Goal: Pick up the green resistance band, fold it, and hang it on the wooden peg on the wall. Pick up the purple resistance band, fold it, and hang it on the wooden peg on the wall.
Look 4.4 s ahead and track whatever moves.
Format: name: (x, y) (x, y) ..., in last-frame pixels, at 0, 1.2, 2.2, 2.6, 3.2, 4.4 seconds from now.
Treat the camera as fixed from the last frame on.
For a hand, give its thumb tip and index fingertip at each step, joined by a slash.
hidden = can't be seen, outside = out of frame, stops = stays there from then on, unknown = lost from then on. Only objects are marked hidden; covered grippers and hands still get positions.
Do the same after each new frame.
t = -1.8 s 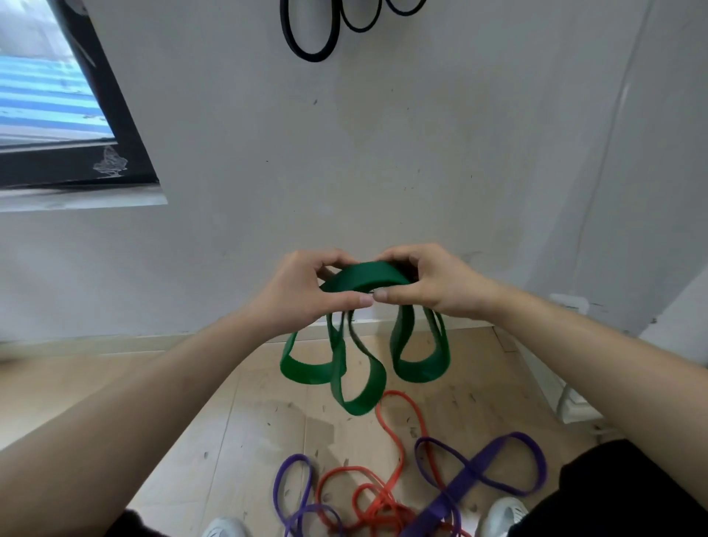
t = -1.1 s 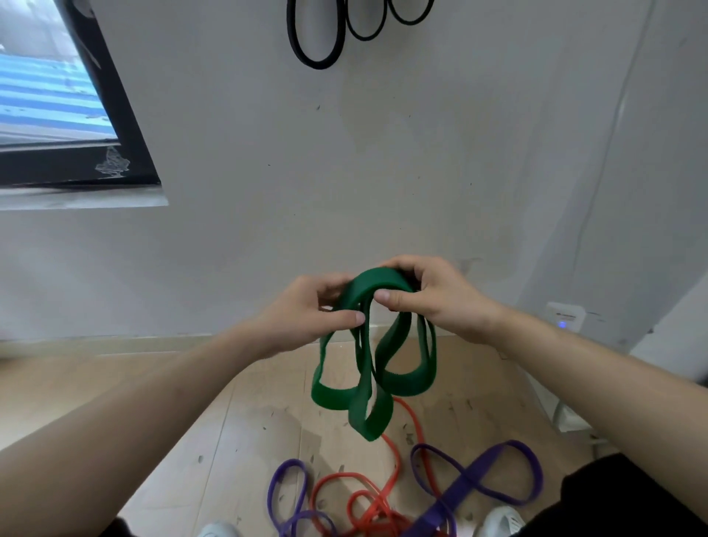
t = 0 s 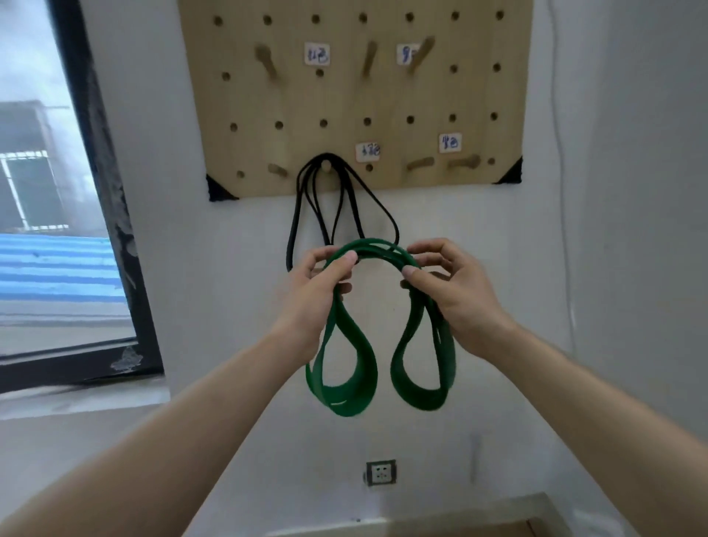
green resistance band: (374, 249) (417, 221) (409, 316) stops
left hand: (356, 254)/(349, 253) (407, 154)/(398, 166) outside outside outside (327, 510)/(326, 533)
right hand: (405, 270)/(408, 254) (417, 180)/(422, 146) outside outside outside outside

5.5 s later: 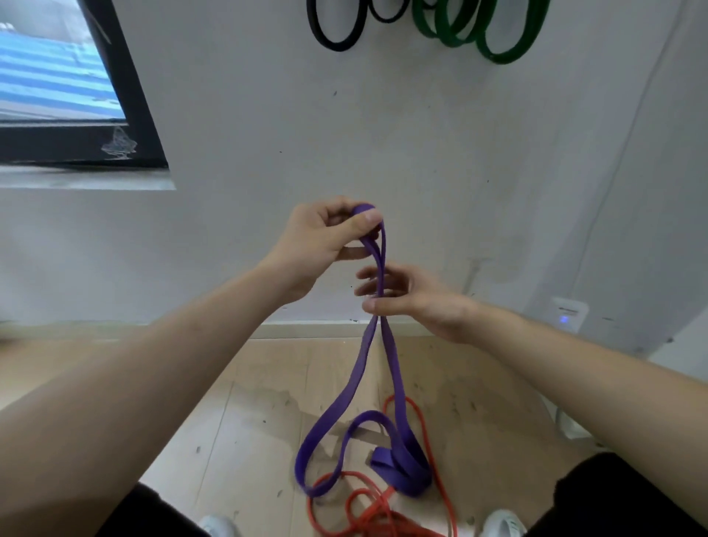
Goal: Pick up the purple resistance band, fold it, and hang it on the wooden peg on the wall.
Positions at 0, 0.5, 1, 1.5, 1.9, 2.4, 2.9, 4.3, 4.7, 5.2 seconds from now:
purple resistance band: (382, 321) (400, 305) (429, 307) (419, 322) (421, 316) (440, 267) (427, 299) (411, 250) (418, 260) (381, 246)
left hand: (371, 217)/(374, 218) (290, 164)/(302, 179) (356, 257)/(345, 219) (393, 280)/(394, 268) (330, 208)/(335, 205) (354, 283)/(351, 266) (406, 262)/(401, 255) (410, 263)/(400, 257) (401, 251)/(390, 251) (334, 242)/(323, 248)
right hand: (365, 307)/(361, 283) (381, 287)/(384, 271) (415, 235)/(412, 217) (394, 299)/(390, 272) (396, 306)/(395, 290) (419, 215)/(428, 189) (399, 278)/(402, 246) (401, 270)/(399, 242) (396, 320)/(395, 311) (407, 293)/(407, 278)

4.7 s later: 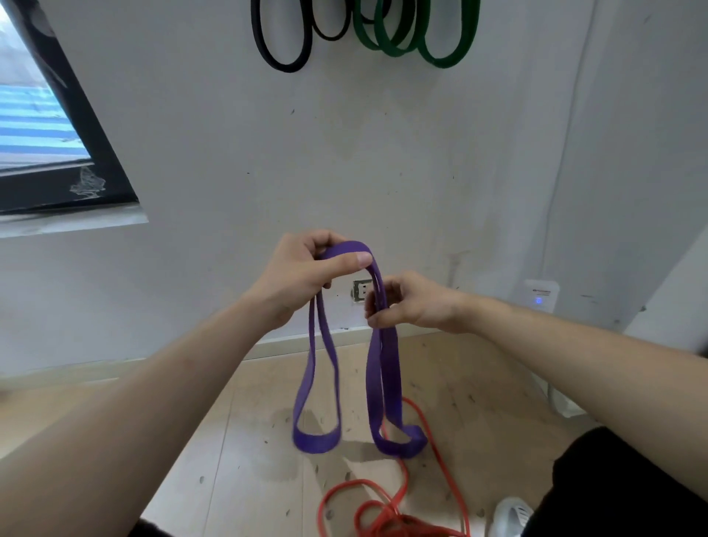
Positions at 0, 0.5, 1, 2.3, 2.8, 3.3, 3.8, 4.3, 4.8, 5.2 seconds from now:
purple resistance band: (371, 266) (338, 256) (352, 258) (346, 249) (348, 271) (322, 256) (331, 274) (342, 277) (328, 288) (335, 305)
left hand: (366, 257)/(356, 258) (300, 257)/(292, 263) (349, 300)/(338, 288) (332, 319)/(317, 305) (369, 289)/(360, 281) (308, 266)/(302, 263) (318, 318)/(312, 305) (357, 297)/(353, 276) (323, 317)/(318, 294) (363, 330)/(353, 305)
right hand: (373, 324)/(372, 315) (381, 296)/(379, 282) (367, 273)/(360, 255) (374, 258)/(380, 235) (360, 315)/(361, 290) (372, 322)/(368, 303) (378, 280)/(374, 259) (366, 329)/(364, 312) (380, 314)/(380, 294) (366, 331)/(366, 297)

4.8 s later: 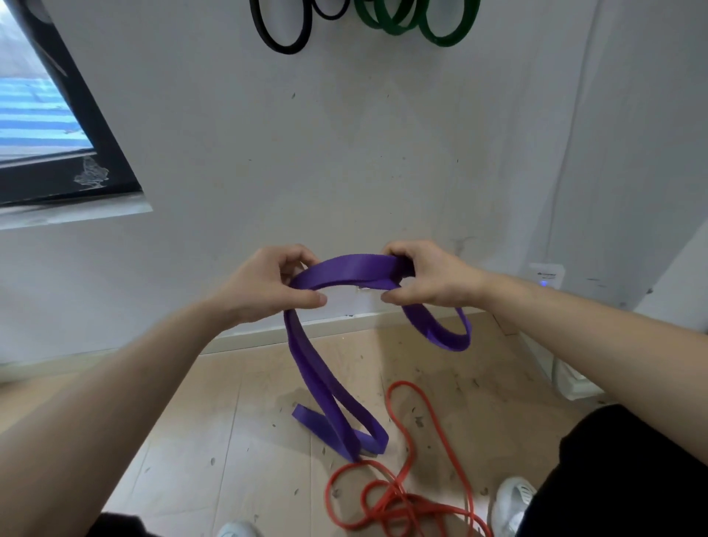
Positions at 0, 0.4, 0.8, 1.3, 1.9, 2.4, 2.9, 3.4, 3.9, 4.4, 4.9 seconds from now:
purple resistance band: (332, 272) (340, 288) (317, 269) (299, 310) (268, 327) (276, 328) (291, 329) (338, 350) (377, 287) (334, 230) (355, 239)
left hand: (327, 300)/(323, 278) (367, 313)/(357, 289) (347, 282)/(344, 247) (312, 257)/(309, 228) (292, 277)/(290, 252) (293, 274)/(292, 255) (322, 279)/(318, 254) (345, 307)/(344, 281) (378, 348)/(374, 325) (327, 254)/(327, 250) (364, 262)/(363, 249)
right hand: (384, 297)/(383, 278) (370, 314)/(370, 280) (389, 312)/(379, 282) (374, 313)/(380, 298) (400, 225)/(396, 232) (414, 234)/(407, 245) (366, 287)/(366, 263) (360, 277)/(355, 261) (431, 183)/(429, 174) (445, 290)/(438, 282) (373, 271)/(372, 246)

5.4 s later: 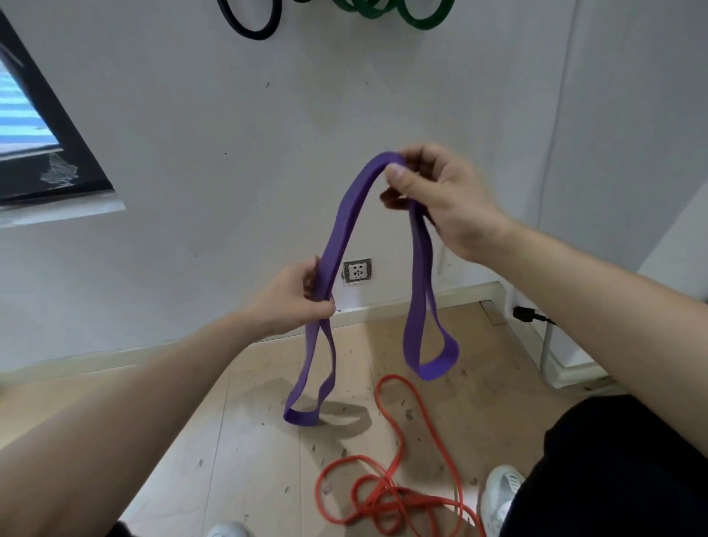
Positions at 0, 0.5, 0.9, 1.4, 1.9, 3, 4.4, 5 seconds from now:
purple resistance band: (354, 199) (347, 183) (348, 205) (344, 211) (371, 275) (328, 255) (324, 254) (350, 206)
left hand: (336, 312)/(333, 289) (313, 207)/(314, 202) (351, 222)/(351, 204) (348, 236)/(335, 208) (420, 307)/(387, 277) (341, 284)/(323, 283) (323, 307)/(319, 280) (366, 280)/(347, 256)
right hand: (389, 174)/(390, 166) (393, 241)/(390, 227) (361, 242)/(356, 220) (353, 223)/(352, 207) (402, 195)/(399, 178) (432, 283)/(414, 272) (337, 254)/(343, 252) (370, 177)/(365, 191)

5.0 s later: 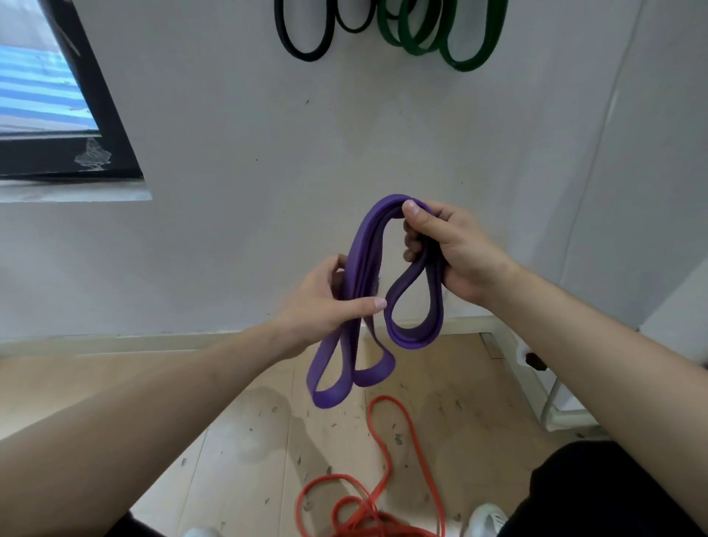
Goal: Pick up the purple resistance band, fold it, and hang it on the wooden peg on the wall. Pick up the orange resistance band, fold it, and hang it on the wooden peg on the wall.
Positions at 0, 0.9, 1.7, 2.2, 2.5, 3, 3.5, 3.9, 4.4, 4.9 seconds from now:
purple resistance band: (374, 227) (411, 160) outside outside outside outside outside hidden hidden hidden
orange resistance band: (372, 498) (372, 498) (372, 498) (372, 498) (372, 498) (372, 498) (372, 498) (372, 498) outside (374, 509)
left hand: (384, 302)/(366, 275) (395, 187)/(382, 175) outside outside outside (478, 56)/(495, 7) (369, 354)/(379, 341) (357, 532)/(360, 502) outside (331, 481)/(324, 468)
right hand: (402, 205)/(394, 217) (447, 203)/(451, 207) outside outside outside (562, 27)/outside (438, 333)/(429, 320) (402, 506)/(401, 487) outside (418, 475)/(418, 472)

